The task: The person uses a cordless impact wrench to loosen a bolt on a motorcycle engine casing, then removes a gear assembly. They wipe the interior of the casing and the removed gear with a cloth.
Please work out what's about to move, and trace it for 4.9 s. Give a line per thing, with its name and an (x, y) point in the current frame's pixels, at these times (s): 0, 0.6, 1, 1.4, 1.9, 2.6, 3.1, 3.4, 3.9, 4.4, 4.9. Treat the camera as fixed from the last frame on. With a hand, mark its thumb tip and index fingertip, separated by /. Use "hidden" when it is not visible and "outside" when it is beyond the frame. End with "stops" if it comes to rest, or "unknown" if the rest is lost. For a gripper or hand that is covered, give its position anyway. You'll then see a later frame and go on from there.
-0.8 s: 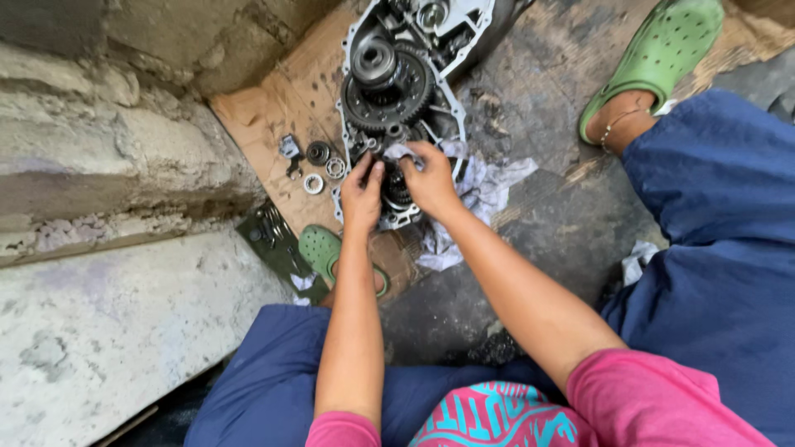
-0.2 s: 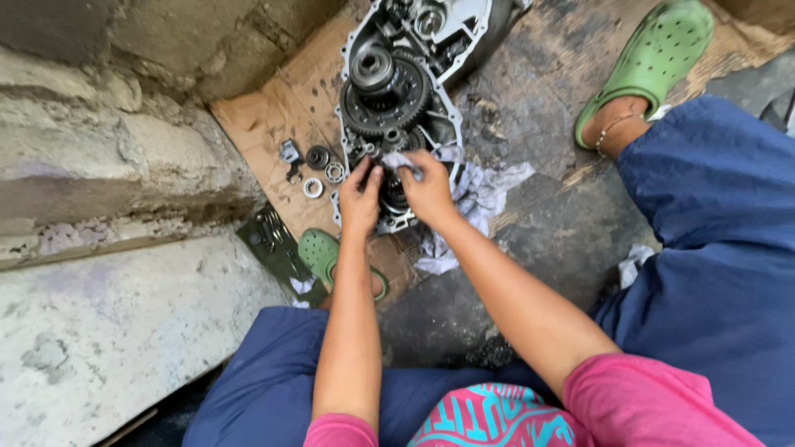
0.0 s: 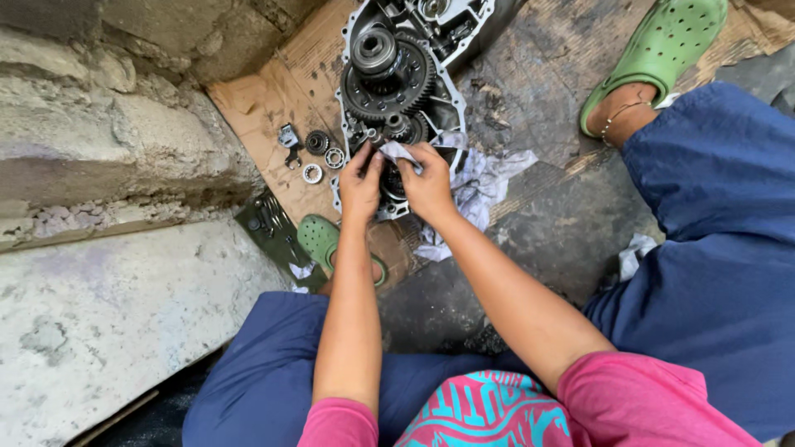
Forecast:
stained pale lavender cloth: (397, 153) (394, 145) (398, 152) (392, 151) (394, 153) (390, 153) (401, 158) (404, 143) (407, 150) (403, 111) (390, 120)
left hand: (381, 149)/(372, 135) (383, 149)/(373, 136) (381, 150)/(371, 137) (383, 150)/(374, 134) (382, 149)/(371, 132) (382, 147)/(370, 130) (385, 149)/(374, 134) (388, 147)/(378, 132) (409, 163)/(393, 129) (361, 115)/(365, 116) (346, 115)/(330, 110)
right hand: (400, 159)/(398, 149) (397, 153)/(395, 144) (399, 161)/(396, 148) (396, 161)/(392, 149) (394, 160)/(390, 148) (392, 163)/(389, 147) (400, 164)/(397, 151) (400, 150)/(400, 139) (388, 135)/(387, 126) (428, 50)/(432, 56) (417, 102)/(421, 83)

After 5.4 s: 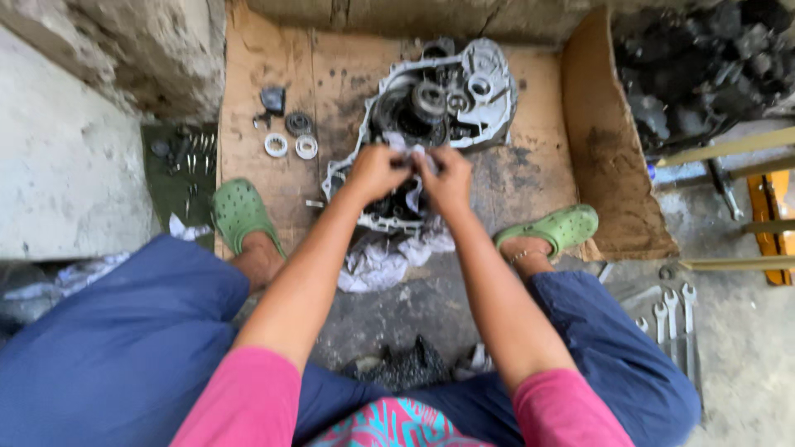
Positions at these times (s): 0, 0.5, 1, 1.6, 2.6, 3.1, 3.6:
stained pale lavender cloth: (412, 161) (462, 159) (486, 205) (388, 198) (390, 198) (397, 203) (401, 195)
left hand: (418, 167)/(411, 157) (462, 128)/(462, 128) (475, 180)/(484, 182) (350, 168)/(341, 156) (359, 195)/(351, 179) (356, 194)/(350, 178) (371, 180)/(356, 160)
right hand: (415, 155)/(423, 153) (506, 123)/(483, 127) (498, 213)/(485, 209) (383, 194)/(395, 171) (377, 194)/(393, 178) (391, 193)/(402, 192) (386, 203)/(393, 193)

